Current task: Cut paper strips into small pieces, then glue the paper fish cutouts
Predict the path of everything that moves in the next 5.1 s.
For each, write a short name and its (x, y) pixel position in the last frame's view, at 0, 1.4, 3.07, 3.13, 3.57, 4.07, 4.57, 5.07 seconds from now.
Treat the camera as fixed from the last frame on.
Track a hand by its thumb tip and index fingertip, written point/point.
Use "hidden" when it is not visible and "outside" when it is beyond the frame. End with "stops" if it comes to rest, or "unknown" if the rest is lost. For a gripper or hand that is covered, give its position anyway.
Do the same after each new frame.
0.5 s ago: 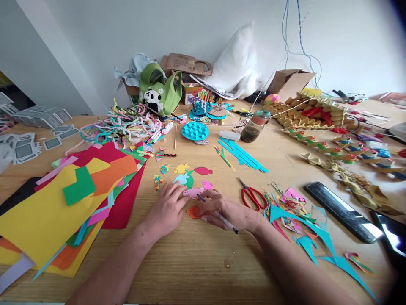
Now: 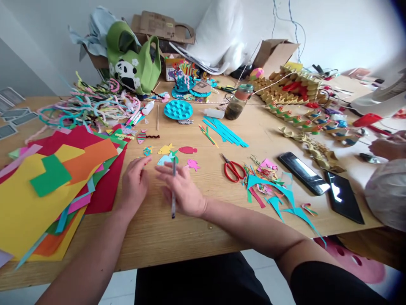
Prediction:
ballpoint pen: (174, 188) (219, 200) (159, 251) (140, 261) hidden (282, 232) (199, 197) (201, 193)
left hand: (145, 170)/(154, 157) (133, 162)/(131, 149) unknown
right hand: (166, 186)/(156, 176) (215, 201)/(207, 183) (141, 249)/(142, 236) (114, 266)/(118, 248) unknown

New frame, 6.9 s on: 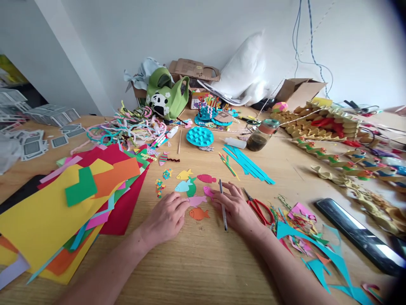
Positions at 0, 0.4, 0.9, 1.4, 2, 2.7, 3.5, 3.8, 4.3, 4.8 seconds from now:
ballpoint pen: (223, 205) (222, 212) (232, 197) (215, 170) stops
white glue bottle: (236, 142) (236, 142) (236, 142) (236, 142) (231, 141) (227, 192) (237, 204) (242, 203) (244, 210) (244, 212)
left hand: (182, 212)/(194, 206) (175, 204)/(187, 195) (174, 204)/(186, 193) (170, 205)/(183, 192) (169, 205)/(183, 192) (178, 203)/(184, 193) (178, 203)/(185, 197) stops
right hand: (216, 204)/(207, 196) (213, 209)/(205, 200) (221, 193)/(214, 186) (216, 166)/(209, 165) (234, 144)/(234, 140) (229, 203)/(225, 191) (243, 195)/(231, 194) (244, 193)/(233, 196) (245, 195)/(233, 201) (246, 197)/(235, 204)

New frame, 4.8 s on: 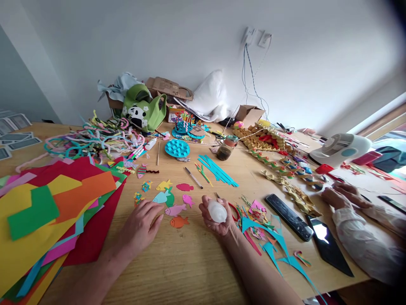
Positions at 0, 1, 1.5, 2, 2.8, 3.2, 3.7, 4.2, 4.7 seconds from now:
white glue bottle: (217, 212) (216, 198) (217, 197) (217, 198) (217, 202) (205, 212) (205, 211) (206, 201) (209, 201)
light blue paper fish: (160, 197) (160, 197) (160, 197) (160, 197) (162, 196) (160, 198) (159, 207) (167, 212) (171, 211)
left hand: (160, 214)/(167, 208) (167, 224)/(173, 213) (172, 231)/(177, 218) (176, 240)/(182, 227) (168, 215)/(167, 203) (167, 213)/(164, 205) (166, 219)/(161, 218) (173, 228)/(169, 224) (175, 214)/(174, 206)
right hand: (218, 199)/(210, 206) (221, 187)/(212, 193) (222, 187)/(212, 194) (222, 186)/(213, 194) (222, 190)/(209, 196) (212, 197)/(199, 201) (213, 196)/(199, 201) (216, 191)/(205, 193) (218, 189)/(207, 193)

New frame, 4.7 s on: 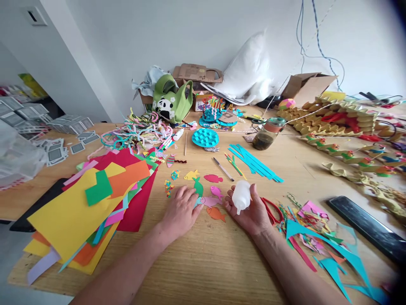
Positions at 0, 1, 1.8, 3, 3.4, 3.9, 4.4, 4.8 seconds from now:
white glue bottle: (241, 196) (240, 190) (218, 171) (219, 173) (217, 180) (210, 185) stops
light blue paper fish: (198, 201) (194, 202) (191, 199) stops
left hand: (202, 205)/(201, 197) (189, 214)/(194, 211) (188, 211)/(192, 208) (187, 210)/(188, 211) (187, 210)/(189, 209) (188, 213)/(191, 207) stops
right hand: (254, 183)/(239, 186) (256, 188)/(245, 184) (225, 168)/(220, 169) (214, 170)/(216, 172) (210, 179)/(212, 181) (199, 188)/(205, 184) (197, 190)/(203, 182) (195, 189)/(202, 183)

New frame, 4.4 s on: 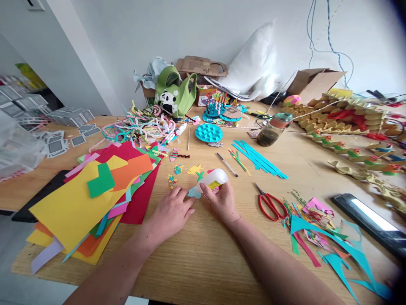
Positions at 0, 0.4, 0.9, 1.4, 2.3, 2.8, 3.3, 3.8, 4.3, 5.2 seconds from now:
white glue bottle: (213, 180) (212, 178) (216, 175) (217, 174) (218, 174) (218, 173) (217, 174) (215, 174) (212, 176) (208, 178)
right hand: (201, 184)/(208, 176) (199, 183)/(206, 177) (207, 174)/(210, 177) (214, 171)/(211, 174) (215, 170)/(212, 176) (216, 170)/(212, 175) (212, 171)/(212, 175) (207, 175)/(211, 175) (203, 178)/(210, 179) (199, 183)/(206, 178)

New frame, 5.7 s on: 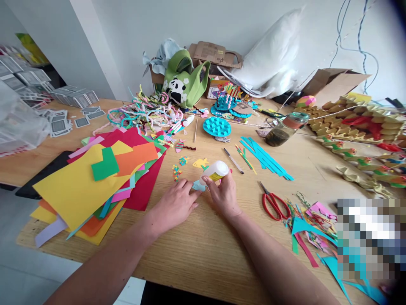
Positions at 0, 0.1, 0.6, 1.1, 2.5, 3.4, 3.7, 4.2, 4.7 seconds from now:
white glue bottle: (215, 172) (215, 172) (216, 171) (221, 170) (216, 171) (224, 170) (229, 171) (226, 171) (222, 172)
right hand: (205, 176)/(212, 174) (205, 176)/(212, 174) (205, 176)/(213, 171) (208, 174)/(215, 171) (204, 176)/(213, 170) (211, 174)/(217, 171) (214, 174)/(221, 172) (212, 175)/(219, 172) (210, 176)/(216, 173)

